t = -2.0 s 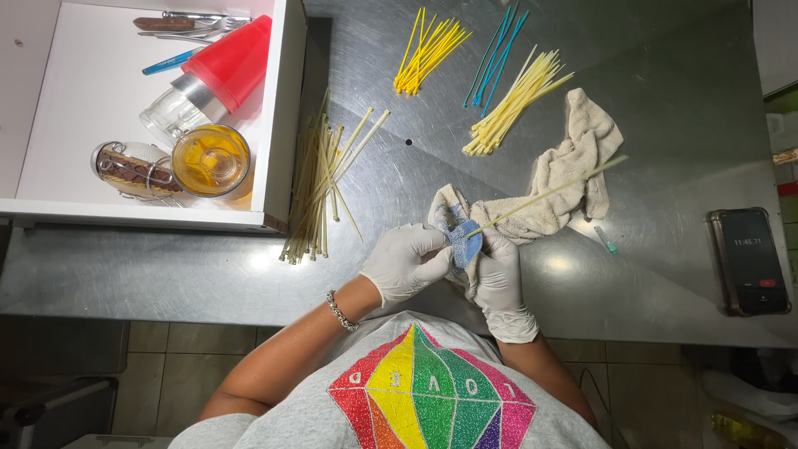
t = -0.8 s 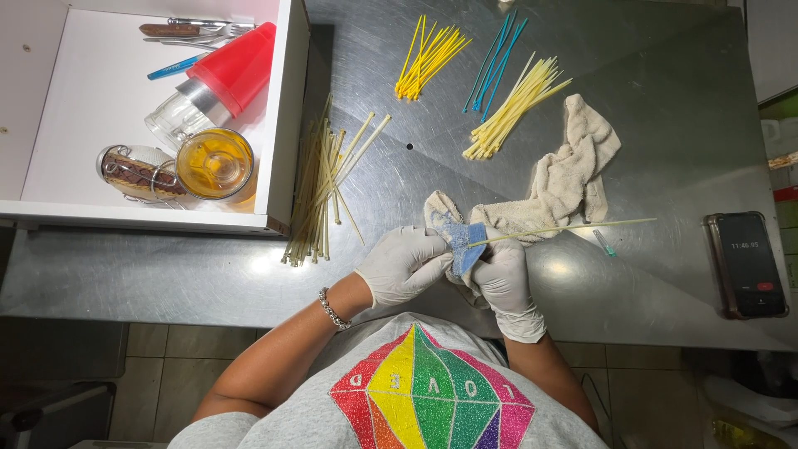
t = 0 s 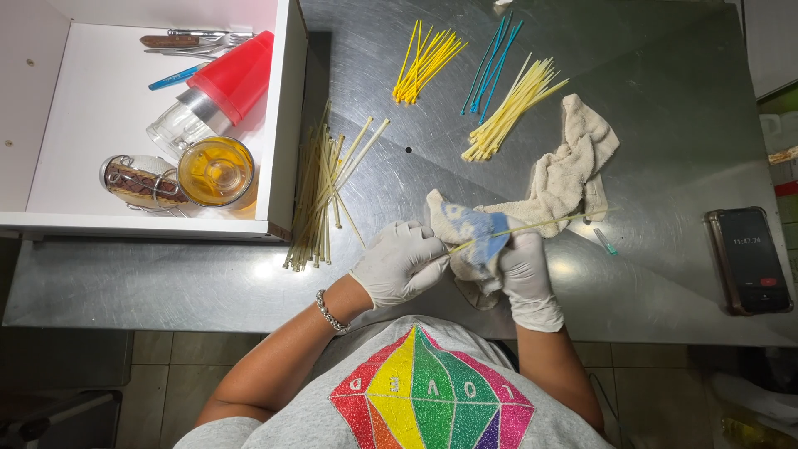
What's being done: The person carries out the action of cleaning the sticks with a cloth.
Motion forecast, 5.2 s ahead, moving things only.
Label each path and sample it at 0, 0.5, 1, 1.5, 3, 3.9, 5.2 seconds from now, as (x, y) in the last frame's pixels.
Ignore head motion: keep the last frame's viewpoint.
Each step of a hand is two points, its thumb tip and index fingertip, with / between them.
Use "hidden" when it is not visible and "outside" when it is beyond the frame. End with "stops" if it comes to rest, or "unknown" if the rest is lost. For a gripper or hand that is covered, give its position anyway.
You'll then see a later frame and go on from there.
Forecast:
cream zip tie stick: (530, 226) (528, 229) (526, 228) (526, 232) (516, 226) (494, 222) (498, 219)
left hand: (449, 261)/(434, 263) (443, 259)/(431, 261) (442, 260)/(432, 262) (444, 264)/(434, 262) (440, 256)/(431, 261) (427, 255)/(425, 258) (441, 245)/(441, 255)
right hand: (479, 259)/(476, 241) (461, 269)/(461, 261) (464, 259)/(458, 253) (439, 246)/(427, 233) (484, 242)/(485, 234) (503, 231)/(507, 233) (451, 251)/(455, 253)

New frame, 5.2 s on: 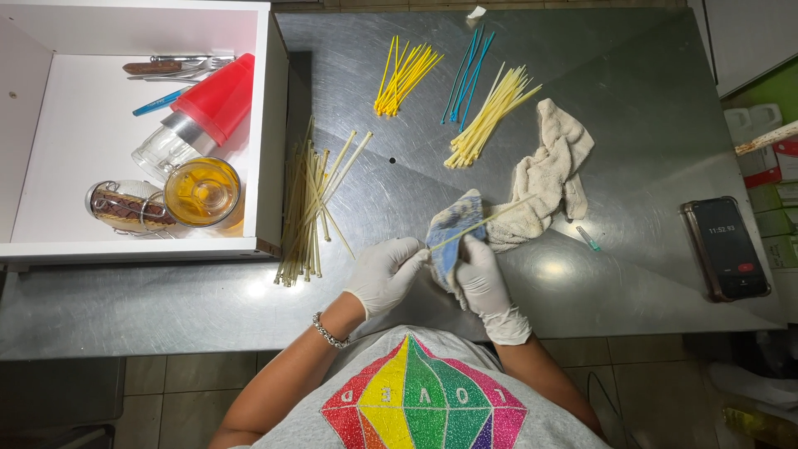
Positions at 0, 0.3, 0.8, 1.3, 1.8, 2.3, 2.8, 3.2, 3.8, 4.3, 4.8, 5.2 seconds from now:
cream zip tie stick: (479, 224) (469, 228) (447, 204) (456, 237) (468, 208) (474, 222) (470, 226) (423, 207) (475, 230) (405, 171) (341, 211) (390, 272)
left hand: (425, 253)/(426, 263) (418, 258)/(418, 267) (400, 241)/(408, 250) (408, 265)/(415, 281) (418, 243)/(423, 253) (419, 259)/(418, 270) (420, 256)/(425, 264) (374, 244)/(385, 254) (428, 256)/(429, 269) (388, 227)/(399, 230) (408, 221)/(408, 215) (433, 251)/(431, 240)
right hand: (437, 259)/(440, 261) (507, 217)/(501, 222) (527, 206)/(517, 201) (510, 214)/(497, 221) (431, 243)/(433, 252) (469, 237)/(467, 248) (446, 234)/(450, 249) (523, 216)/(523, 232) (439, 253)/(438, 254) (499, 236)/(501, 213) (437, 240)/(441, 249) (436, 240)/(438, 245)

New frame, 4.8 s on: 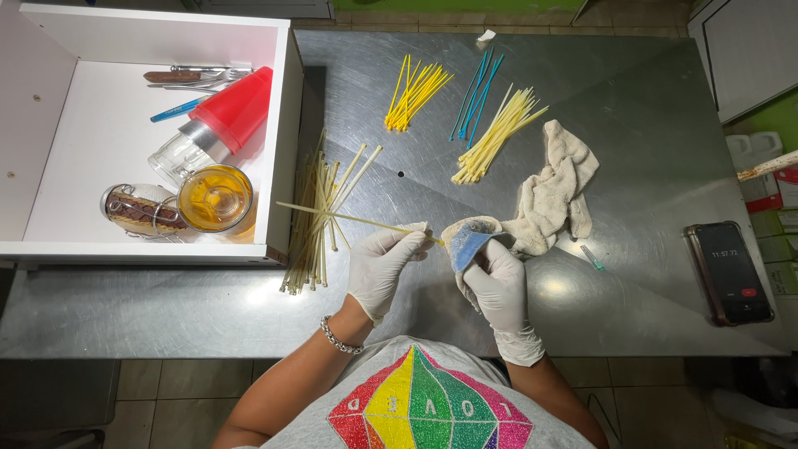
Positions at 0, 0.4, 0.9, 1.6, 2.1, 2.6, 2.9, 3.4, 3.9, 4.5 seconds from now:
beige cloth with blue patch: (529, 226) (525, 229) (527, 230) (523, 230) (520, 227) (520, 226) (525, 218) (528, 219) (524, 216) (512, 226)
cream zip tie stick: (359, 221) (404, 283) (377, 219) (467, 221) (479, 228) (457, 262) (436, 193) (487, 129) (485, 133) hidden
left hand: (426, 233)/(424, 227) (448, 264)/(446, 252) (432, 240)/(430, 232) (440, 283)/(446, 275) (435, 274)/(433, 282) (406, 294)/(390, 303) (407, 241)/(397, 247) (470, 164)/(458, 167) (458, 167)/(450, 168) (342, 179)/(341, 180)
right hand: (453, 253)/(458, 261) (450, 253)/(452, 258) (449, 261)/(453, 264) (434, 249)/(438, 260) (467, 237)/(462, 237) (543, 227)/(542, 216) (501, 239)/(493, 248) (477, 251)/(471, 254) stops

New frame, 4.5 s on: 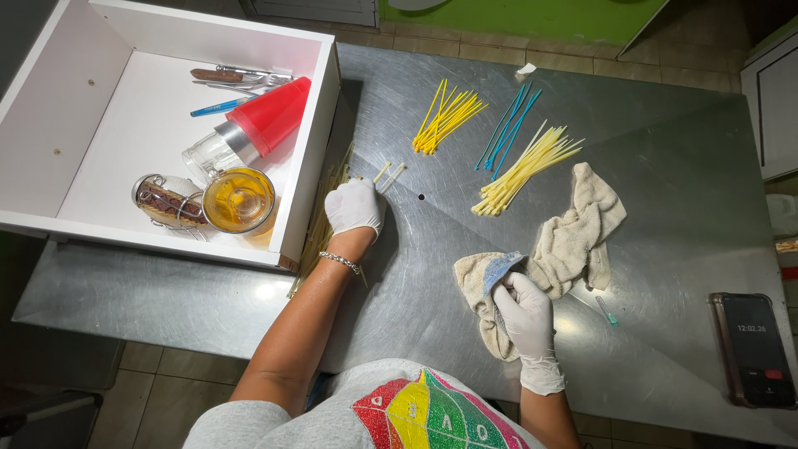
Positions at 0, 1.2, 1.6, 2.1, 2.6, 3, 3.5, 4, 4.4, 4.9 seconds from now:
beige cloth with blue patch: (536, 267) (557, 273) stops
cream zip tie stick: (364, 205) (491, 280) (407, 304) (418, 297) (409, 300) (425, 299) (425, 301) (436, 249) (451, 214) (557, 285)
left hand: (368, 194)/(368, 194) (452, 301)/(446, 299) (465, 297)/(462, 299) (468, 302)/(475, 304) (459, 319)/(461, 314) (469, 303)/(473, 304) (462, 301)/(464, 299) (407, 209)/(403, 204) (362, 191)/(360, 189) (477, 295)/(472, 293)
right hand: (494, 283)/(489, 288) (505, 273)/(507, 268) (478, 292)/(480, 295) (489, 296)/(494, 299) (467, 323)/(472, 321) (490, 293)/(489, 311) (474, 298)/(475, 305) (467, 313)/(470, 318) (482, 290)/(481, 293) (484, 293)/(486, 293)

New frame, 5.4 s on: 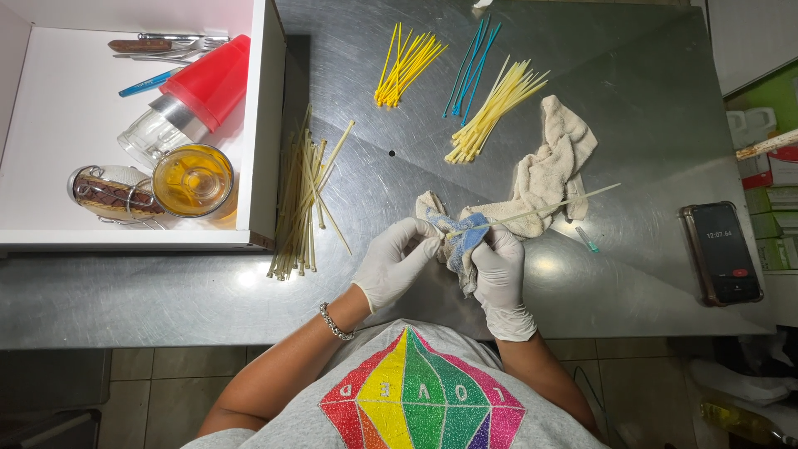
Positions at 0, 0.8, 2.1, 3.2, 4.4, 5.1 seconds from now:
beige cloth with blue patch: (521, 210) (521, 220) (519, 216) (502, 211) (518, 215) (539, 215)
cream zip tie stick: (530, 211) (429, 228) (450, 139) hidden hidden hidden
cream zip tie stick: (322, 175) (322, 175) (322, 175) (292, 183) (311, 379) (431, 278)
left hand: (439, 242)/(439, 240) (369, 251)/(369, 264) (414, 172)/(416, 181) (311, 163)/(313, 165) (444, 236)/(446, 230) (438, 241)/(438, 238)
right hand: (469, 235)/(468, 243) (563, 228)/(563, 229) (478, 240)/(480, 243) (473, 239)/(471, 243) (478, 235)/(474, 240) (466, 237)/(463, 250)

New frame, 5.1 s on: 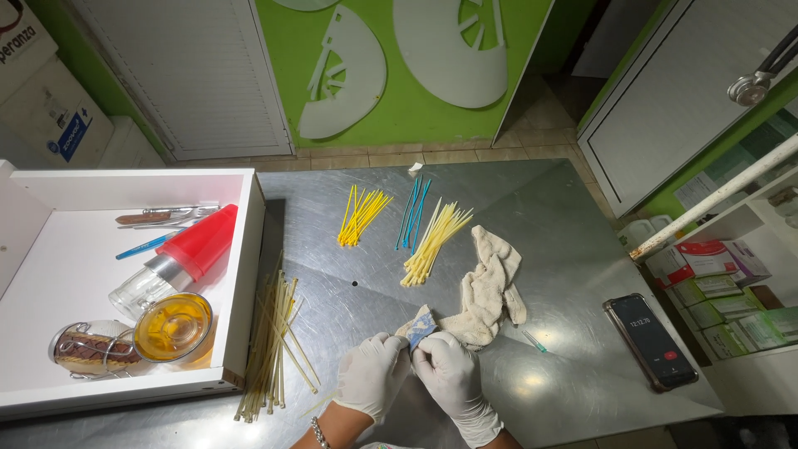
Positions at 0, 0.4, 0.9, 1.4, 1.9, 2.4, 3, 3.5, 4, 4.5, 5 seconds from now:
cream zip tie stick: (374, 352) (370, 359) (363, 357) (361, 370) (363, 369) (350, 369) (357, 374) (323, 276) (465, 345) (476, 315) (475, 316)
left hand: (403, 352)/(403, 350) (403, 352)/(388, 370) (398, 354)/(378, 370) (414, 353)/(402, 372) (413, 355)/(390, 376) (405, 358)/(390, 380) (410, 367)/(392, 384) (289, 283)/(290, 274) (402, 340)/(408, 343) (395, 331)/(390, 319) (408, 353)/(404, 359)
right hand: (423, 342)/(421, 353) (422, 344)/(418, 344) (415, 347)/(411, 359) (424, 349)/(416, 350) (420, 355)/(420, 366) (416, 345)/(415, 363) (434, 351)/(422, 340) (412, 370)/(410, 371) (411, 345)/(407, 335) (442, 334)/(442, 336) (418, 347)/(418, 348)

